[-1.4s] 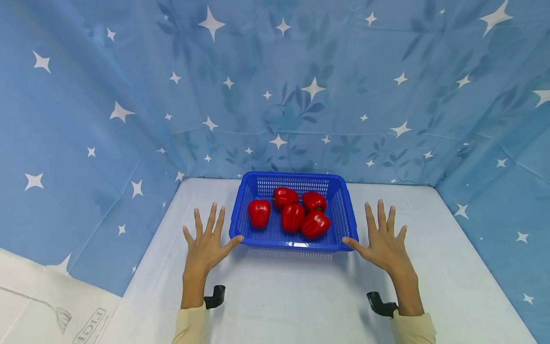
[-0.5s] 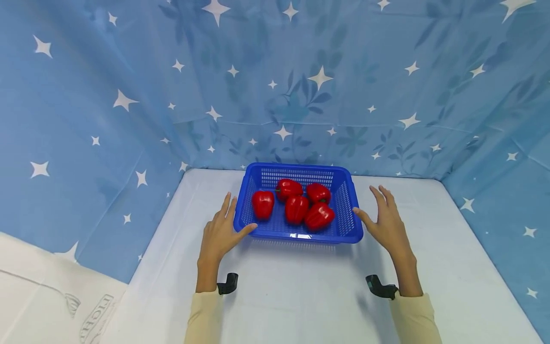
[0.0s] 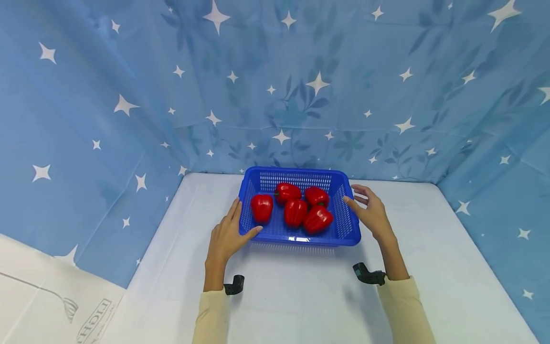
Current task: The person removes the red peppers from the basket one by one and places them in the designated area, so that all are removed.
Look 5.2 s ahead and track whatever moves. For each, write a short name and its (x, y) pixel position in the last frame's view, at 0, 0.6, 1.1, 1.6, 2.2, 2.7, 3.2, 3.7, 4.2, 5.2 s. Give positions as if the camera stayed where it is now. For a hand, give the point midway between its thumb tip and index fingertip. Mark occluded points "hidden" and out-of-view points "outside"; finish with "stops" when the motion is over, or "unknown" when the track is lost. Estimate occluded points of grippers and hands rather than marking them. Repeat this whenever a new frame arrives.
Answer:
red bell pepper: (318, 220) (318, 220) (318, 220) (318, 220) (317, 221) (317, 220) (317, 221) (319, 221) (323, 218) (328, 204)
right hand: (354, 193) (332, 200) (329, 208) (328, 210) (326, 213) (325, 214) (325, 215) (327, 215) (330, 213) (338, 199)

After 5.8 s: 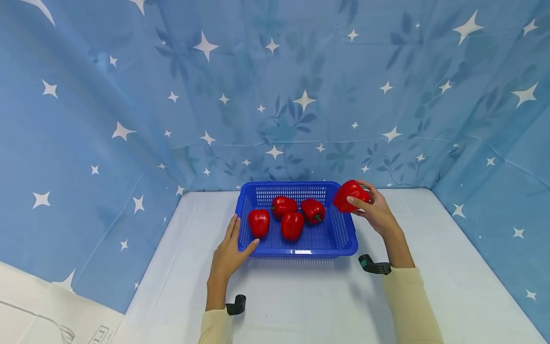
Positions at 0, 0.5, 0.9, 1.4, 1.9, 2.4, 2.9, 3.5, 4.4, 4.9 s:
red bell pepper: (350, 197) (373, 204) (375, 215) (376, 216) (371, 213) stops
right hand: (358, 190) (383, 200) (381, 212) (384, 215) (380, 212) unknown

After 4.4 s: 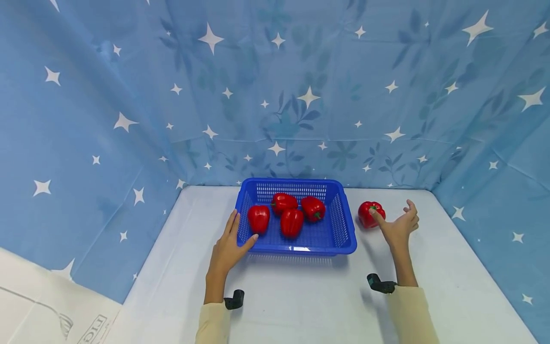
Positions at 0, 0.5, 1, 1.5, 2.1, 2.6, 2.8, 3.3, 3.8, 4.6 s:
right hand: (398, 205) (383, 184) (347, 179) (331, 186) (316, 196) (315, 202) stops

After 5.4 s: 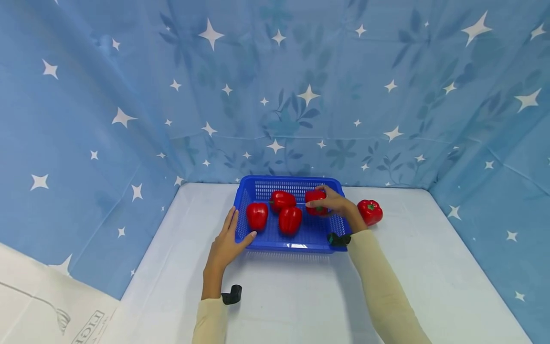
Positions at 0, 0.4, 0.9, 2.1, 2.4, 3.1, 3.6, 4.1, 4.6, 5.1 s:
red bell pepper: (317, 203) (317, 198) (322, 193) (353, 184) (363, 183) (395, 187) (403, 202) (398, 209) (394, 211) (393, 210)
right hand: (317, 198) (318, 195) (322, 191) (354, 182) (368, 181) (404, 187) (412, 202) (411, 208) (405, 209) (404, 208)

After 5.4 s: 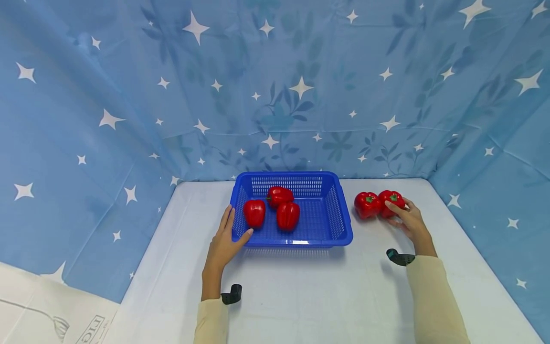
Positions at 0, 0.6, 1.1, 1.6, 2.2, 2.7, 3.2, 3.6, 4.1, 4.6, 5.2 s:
right hand: (402, 199) (402, 200) (406, 204) (416, 212) (435, 203) (411, 176) (361, 160) (318, 175) (304, 195) (298, 205) (295, 210)

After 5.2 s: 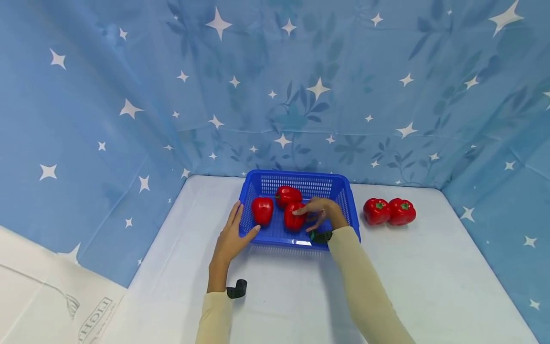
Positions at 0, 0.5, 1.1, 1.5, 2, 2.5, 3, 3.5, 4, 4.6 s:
red bell pepper: (295, 216) (295, 216) (299, 213) (304, 210) (314, 200) (322, 196) (336, 194) (380, 198) (407, 215) (396, 233)
right hand: (304, 211) (306, 210) (307, 210) (310, 203) (320, 194) (325, 190) (341, 189) (385, 194) (415, 211) (402, 229)

